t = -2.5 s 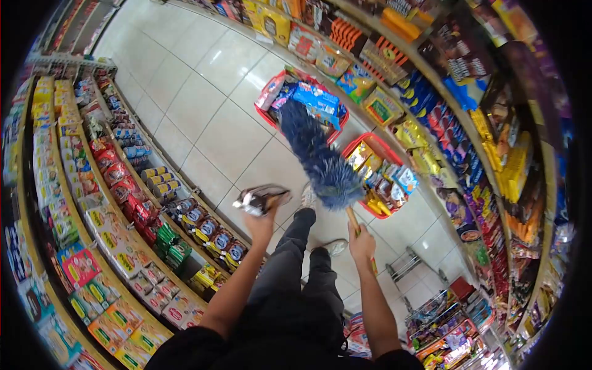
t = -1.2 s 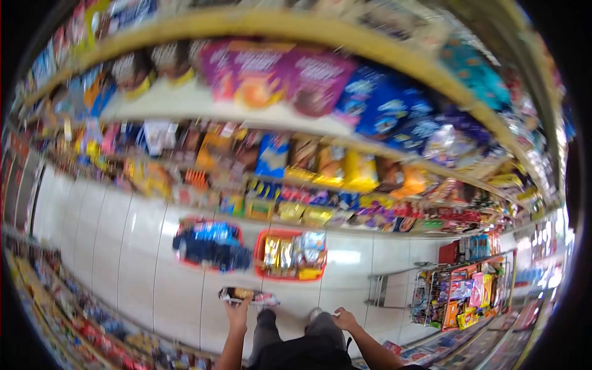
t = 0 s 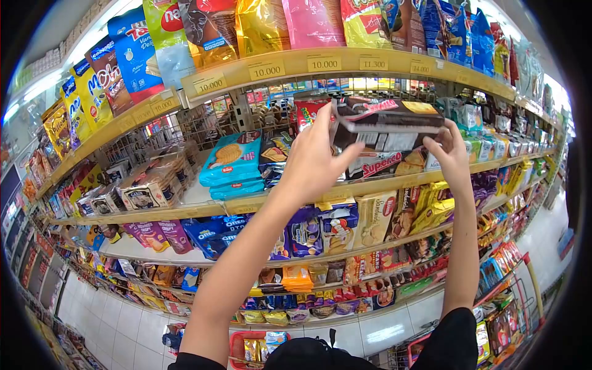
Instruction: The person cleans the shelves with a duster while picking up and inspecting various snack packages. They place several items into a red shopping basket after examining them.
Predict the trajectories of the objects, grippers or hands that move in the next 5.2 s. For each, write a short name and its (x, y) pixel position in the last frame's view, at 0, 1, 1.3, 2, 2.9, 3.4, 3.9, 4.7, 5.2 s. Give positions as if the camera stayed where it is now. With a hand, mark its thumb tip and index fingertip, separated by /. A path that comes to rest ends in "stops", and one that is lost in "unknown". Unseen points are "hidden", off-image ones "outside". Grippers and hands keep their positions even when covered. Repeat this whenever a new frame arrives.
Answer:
black and white Superco biscuit pack: (388, 125) (386, 123) (391, 120) (384, 128) (379, 110) (369, 117) (369, 116) (372, 119) hidden
left hand: (363, 148)/(332, 108) (374, 134)/(352, 98) (374, 131)/(355, 85) (368, 134)/(360, 95) (372, 114)/(372, 92) (361, 119)/(353, 97) (357, 121)/(351, 92) (359, 129)/(358, 94) (386, 121)/(375, 90)
right hand: (427, 139)/(434, 120) (418, 132)/(432, 116) (419, 122)/(431, 101) (416, 133)/(401, 93) (407, 111)/(398, 81) (393, 121)/(383, 93) (391, 119)/(384, 93) (392, 122)/(387, 96) (403, 101)/(410, 86)

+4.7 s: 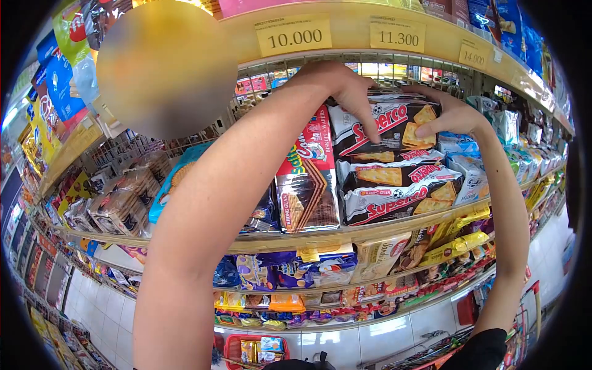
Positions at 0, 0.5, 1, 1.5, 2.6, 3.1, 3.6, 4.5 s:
blue feather duster: (164, 344) (164, 344) (164, 344) (164, 344) (208, 357) (179, 340) (113, 345) (91, 369)
black and white Superco biscuit pack: hidden hidden hidden hidden (257, 366) outside outside hidden
left hand: (367, 143)/(368, 87) (413, 143)/(398, 87) outside outside (250, 368)/(251, 363) outside outside outside
right hand: (418, 134)/(409, 91) (436, 105)/(444, 80) (273, 343)/(271, 341) outside (229, 365)/(231, 364) (220, 359)/(223, 356) outside outside

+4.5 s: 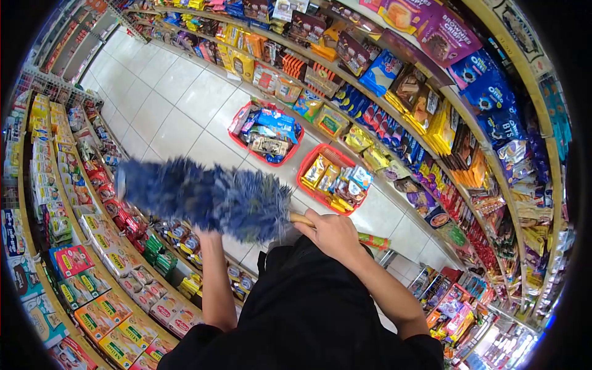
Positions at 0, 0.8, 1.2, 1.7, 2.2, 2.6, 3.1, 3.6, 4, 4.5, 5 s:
blue feather duster: (227, 202) (306, 229) (350, 265) (403, 238) (427, 233) (435, 218) (407, 219) (299, 161) (209, 214) (220, 183) (220, 195)
black and white Superco biscuit pack: hidden (284, 242) (305, 252) (331, 263) (371, 249) (369, 238) (325, 232) (272, 223) (246, 210) (220, 196) (217, 192)
left hand: (195, 200)/(208, 186) (243, 228)/(273, 212) (271, 253)/(287, 234) (343, 242)/(344, 222) (393, 218)/(397, 209) (390, 205)/(394, 198) (349, 197)/(367, 187) (256, 204)/(290, 203) (212, 199)/(227, 191) (210, 188)/(221, 180) (222, 190)/(251, 182)
right hand: (299, 227)/(310, 220) (396, 250)/(397, 245) (404, 275)/(404, 266) (438, 283)/(434, 274) (442, 283)/(438, 278) (448, 277)/(443, 270) (416, 269)/(417, 265) (364, 233)/(368, 231) (278, 242)/(294, 239) (309, 235)/(318, 236) (311, 245)/(321, 247)

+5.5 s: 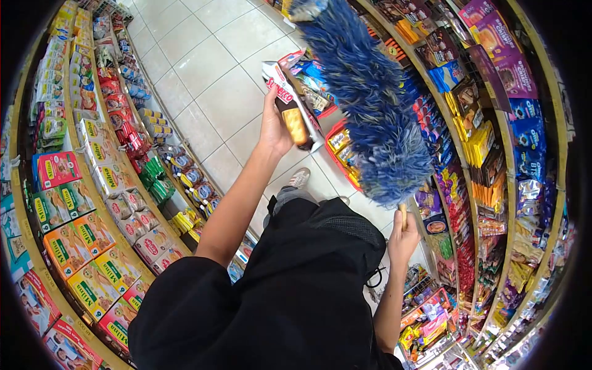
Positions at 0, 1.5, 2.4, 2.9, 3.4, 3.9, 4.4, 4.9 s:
blue feather duster: (375, 111) (315, 105) (313, 97) stops
black and white Superco biscuit pack: (291, 106) (284, 195) (319, 172) (424, 163) (437, 277) (476, 292) (525, 301) hidden
left hand: (273, 84)/(299, 86) (282, 190)/(274, 189) (315, 165)/(317, 164) (412, 169)/(425, 150) (337, 196)/(332, 187) (471, 302)/(474, 284) (526, 296)/(534, 297) unknown
right hand: (399, 211)/(399, 217) (334, 144)/(337, 143) (342, 191)/(328, 191) (445, 199)/(429, 185) (433, 296)/(431, 293) (464, 306)/(463, 304) (519, 311)/(526, 309) unknown

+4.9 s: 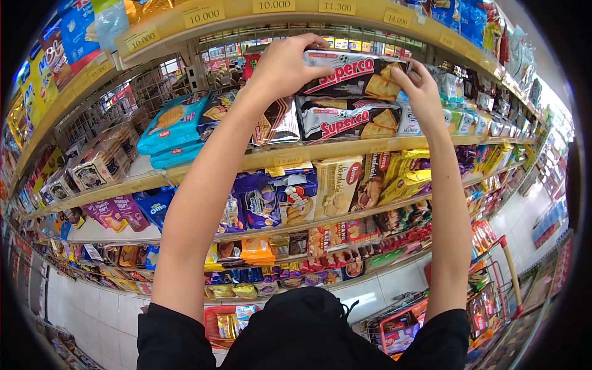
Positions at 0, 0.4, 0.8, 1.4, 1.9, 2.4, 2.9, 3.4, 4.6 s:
left hand: (330, 75)/(322, 49) (322, 83)/(317, 53) (312, 229)/(289, 194) outside outside outside outside outside outside
right hand: (396, 70)/(399, 59) (396, 82)/(405, 71) (396, 322)/(384, 300) outside outside outside outside (305, 368)/outside (211, 345)/(216, 344)

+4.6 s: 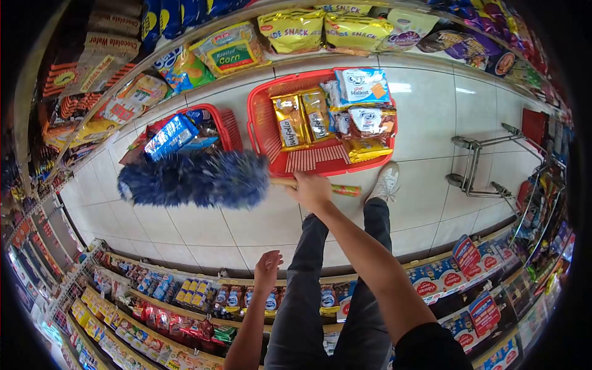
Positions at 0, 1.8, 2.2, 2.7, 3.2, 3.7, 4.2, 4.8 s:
blue feather duster: (213, 179) (514, 238) (532, 302) hidden hidden hidden hidden hidden
right hand: (288, 187)/(299, 181) (473, 293)/(470, 289) (483, 334)/(479, 327) (486, 353)/(484, 346) unknown

